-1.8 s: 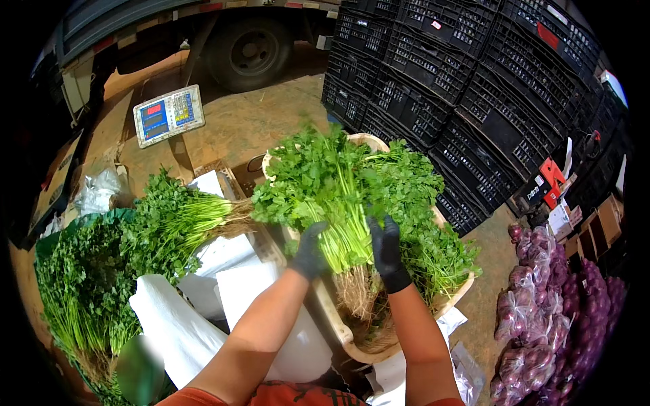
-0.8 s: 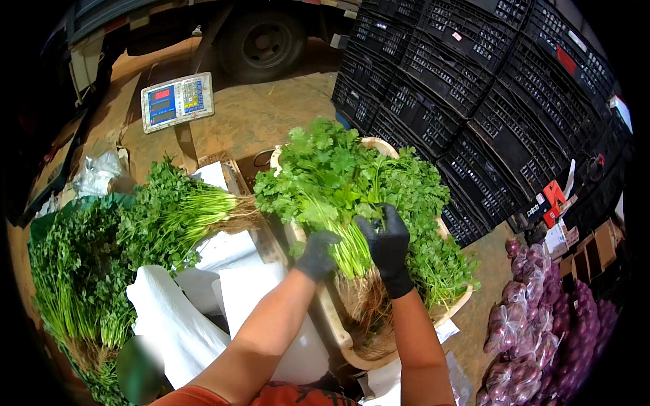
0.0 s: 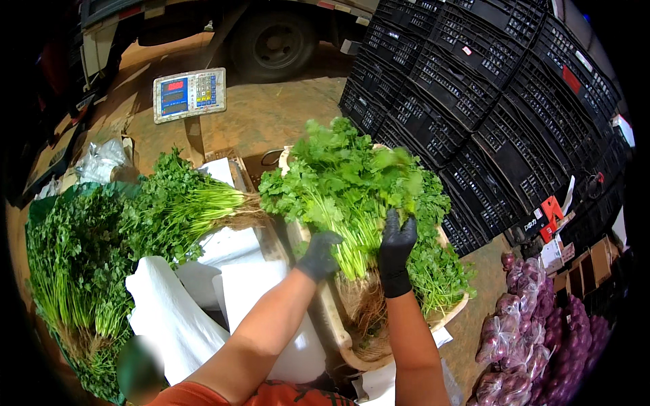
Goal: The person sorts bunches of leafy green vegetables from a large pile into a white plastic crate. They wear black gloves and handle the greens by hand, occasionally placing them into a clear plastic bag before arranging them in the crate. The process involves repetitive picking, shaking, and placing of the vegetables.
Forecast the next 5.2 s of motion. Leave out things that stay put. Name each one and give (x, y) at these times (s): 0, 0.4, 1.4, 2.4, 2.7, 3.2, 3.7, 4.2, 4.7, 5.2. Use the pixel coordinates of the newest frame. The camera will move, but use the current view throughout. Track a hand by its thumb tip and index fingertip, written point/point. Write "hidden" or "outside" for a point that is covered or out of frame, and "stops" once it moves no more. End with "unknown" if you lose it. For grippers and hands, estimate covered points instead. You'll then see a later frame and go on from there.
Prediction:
large bunch of cilantro with roots: (340, 211) (340, 211) (331, 211) (315, 211) (309, 210) (316, 206) (361, 209) (345, 209) (344, 206) (345, 203)
left hand: (338, 255)/(334, 238) (339, 262)/(343, 237) (333, 217)/(340, 209) (324, 216)/(333, 214) (318, 214)/(327, 213) (332, 231)/(337, 218) (349, 230)/(344, 211) (364, 244)/(351, 236) (352, 256)/(356, 247) (342, 257)/(359, 249)
right hand: (391, 213)/(395, 212) (368, 214)/(373, 207) (445, 281)/(452, 279) (365, 263)/(373, 230) (384, 260)/(385, 258) (381, 261)/(408, 225) (367, 252)/(377, 234) (395, 237)/(368, 227) (380, 226)/(397, 210) (379, 217)/(382, 220)

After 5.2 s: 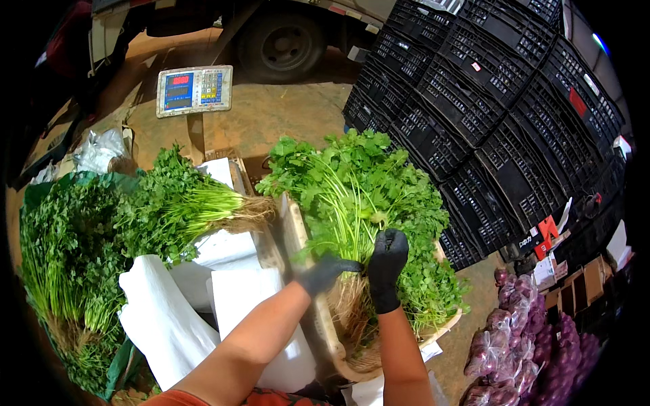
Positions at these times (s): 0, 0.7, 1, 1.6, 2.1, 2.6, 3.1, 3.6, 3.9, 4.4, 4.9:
large bunch of cilantro with roots: (347, 213) (347, 216) (346, 218) (373, 238) (356, 234) (361, 235) (363, 235) (362, 234) (359, 236) (355, 236) (356, 230)
left hand: (340, 267)/(357, 260) (343, 268)/(360, 256) (343, 265)/(358, 251) (370, 265)/(346, 231) (358, 275)/(344, 246) (352, 260)/(343, 251) (362, 264)/(347, 248) (364, 266)/(355, 255) (361, 268)/(347, 250) (358, 265)/(348, 252) (357, 261)/(343, 248)
right hand: (382, 231)/(385, 234) (438, 264)/(437, 267) (388, 266)/(387, 256) (374, 264)/(370, 260) (354, 271)/(361, 252) (365, 268)/(368, 254) (379, 261)/(388, 254) (375, 258)/(376, 250) (374, 258)/(378, 254) (373, 255)/(382, 249) (380, 254)/(389, 248)

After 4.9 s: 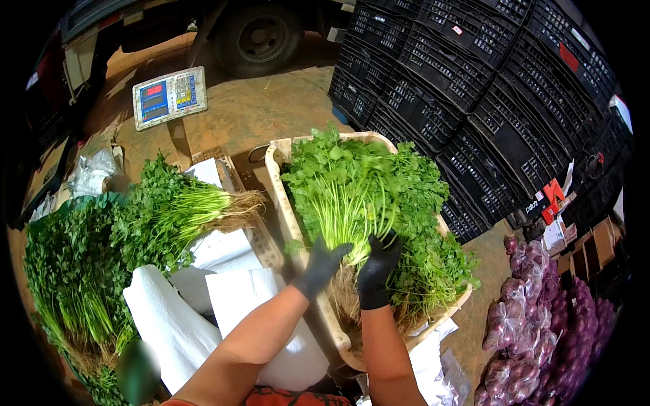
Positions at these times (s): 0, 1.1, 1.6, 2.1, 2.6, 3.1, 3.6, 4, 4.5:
large bunch of cilantro with roots: (345, 213) (336, 215) (330, 215) (341, 209) (339, 211) (353, 212) (406, 224) (415, 200) (380, 180)
yellowed cilantro leaf: hidden (359, 265) (431, 272) hidden hidden hidden hidden hidden hidden
left hand: (352, 245)/(337, 232) (345, 238)/(318, 228) (333, 231)/(330, 231) (323, 237)/(338, 236) (328, 240)/(335, 239) (351, 250)/(339, 228) (366, 276)/(374, 247) (369, 275)/(371, 239) (361, 248)/(341, 209)
right hand: (372, 236)/(381, 229) (370, 267)/(372, 265) (433, 283)/(441, 272) (404, 254)/(404, 250) (396, 204)/(400, 212) (374, 268)/(379, 244) (385, 263)/(377, 254) (400, 231)/(376, 225) (371, 213)/(355, 209)

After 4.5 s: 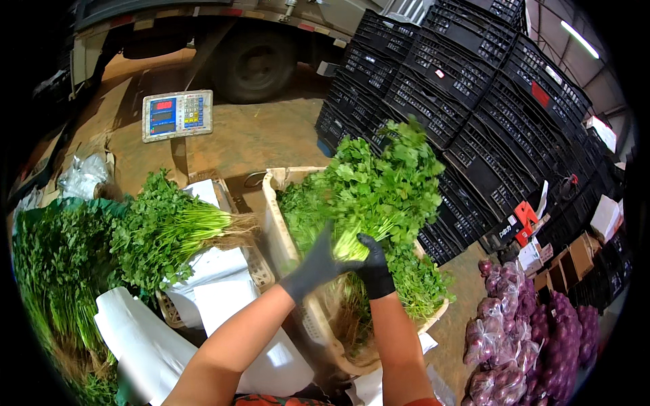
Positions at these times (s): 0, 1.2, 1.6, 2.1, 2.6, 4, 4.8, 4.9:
large bunch of cilantro with roots: (371, 208) (334, 229) (329, 231) (344, 227) (263, 119) (169, 229) stops
small bunch of cilantro with roots: hidden hidden hidden hidden hidden hidden (45, 324) (42, 309)
left hand: (355, 263)/(338, 232) (342, 271)/(330, 251) (336, 270)/(319, 249) (340, 283)/(339, 265) (277, 246)/(244, 213) (83, 246)/(74, 230) (63, 334)/(51, 340) (57, 323)/(53, 330)
right hand: (363, 235)/(349, 232) (373, 236)/(380, 231) (383, 230)/(385, 223) (352, 280)/(351, 269) (272, 185)/(272, 181) (228, 192)/(229, 173) (101, 319)/(95, 310) (102, 320)/(97, 312)

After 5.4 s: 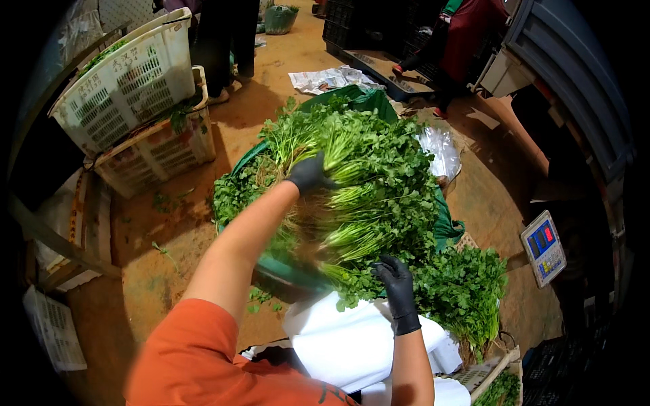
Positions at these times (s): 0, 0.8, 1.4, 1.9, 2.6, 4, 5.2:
small bunch of cilantro with roots: (333, 150) (353, 89) (445, 231) (538, 377) (498, 403) outside outside
left hand: (334, 182)/(319, 155) (336, 125)/(334, 109) (335, 206)/(335, 181) (497, 369)/(512, 355) outside outside outside
right hand: (381, 268)/(382, 257) (375, 250)/(374, 238) (452, 243)/(438, 234) (510, 372)/(508, 364) outside outside outside

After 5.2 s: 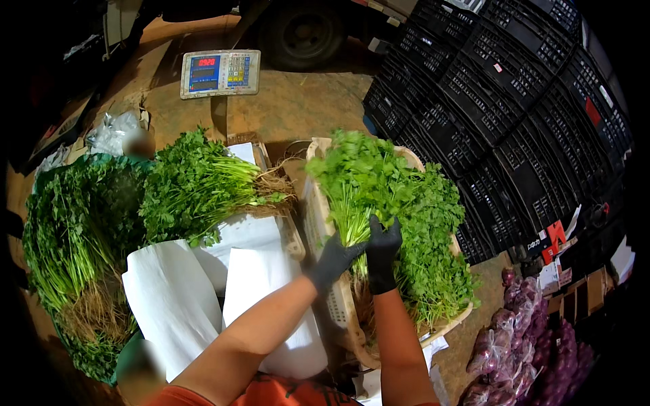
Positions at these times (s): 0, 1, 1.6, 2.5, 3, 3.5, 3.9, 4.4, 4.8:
small bunch of cilantro with roots: (357, 208) (349, 202) (392, 224) (366, 214) (350, 209) (381, 221) (383, 227) (368, 224) (371, 222)
left hand: (365, 244)/(352, 227) (354, 231)/(344, 219) (371, 267)/(360, 232) (362, 247)/(342, 224) (354, 241)/(336, 228) (353, 248)/(356, 240) (365, 252)/(356, 244) (364, 256)/(357, 251) (361, 248)/(350, 248)
right hand: (372, 220)/(384, 215) (405, 266)/(415, 255) (371, 252)/(371, 242) (369, 261)/(376, 254) (424, 259)/(419, 256) (393, 246)/(380, 230) (383, 245)/(374, 237) (404, 242)/(404, 240) (397, 234)/(398, 236)

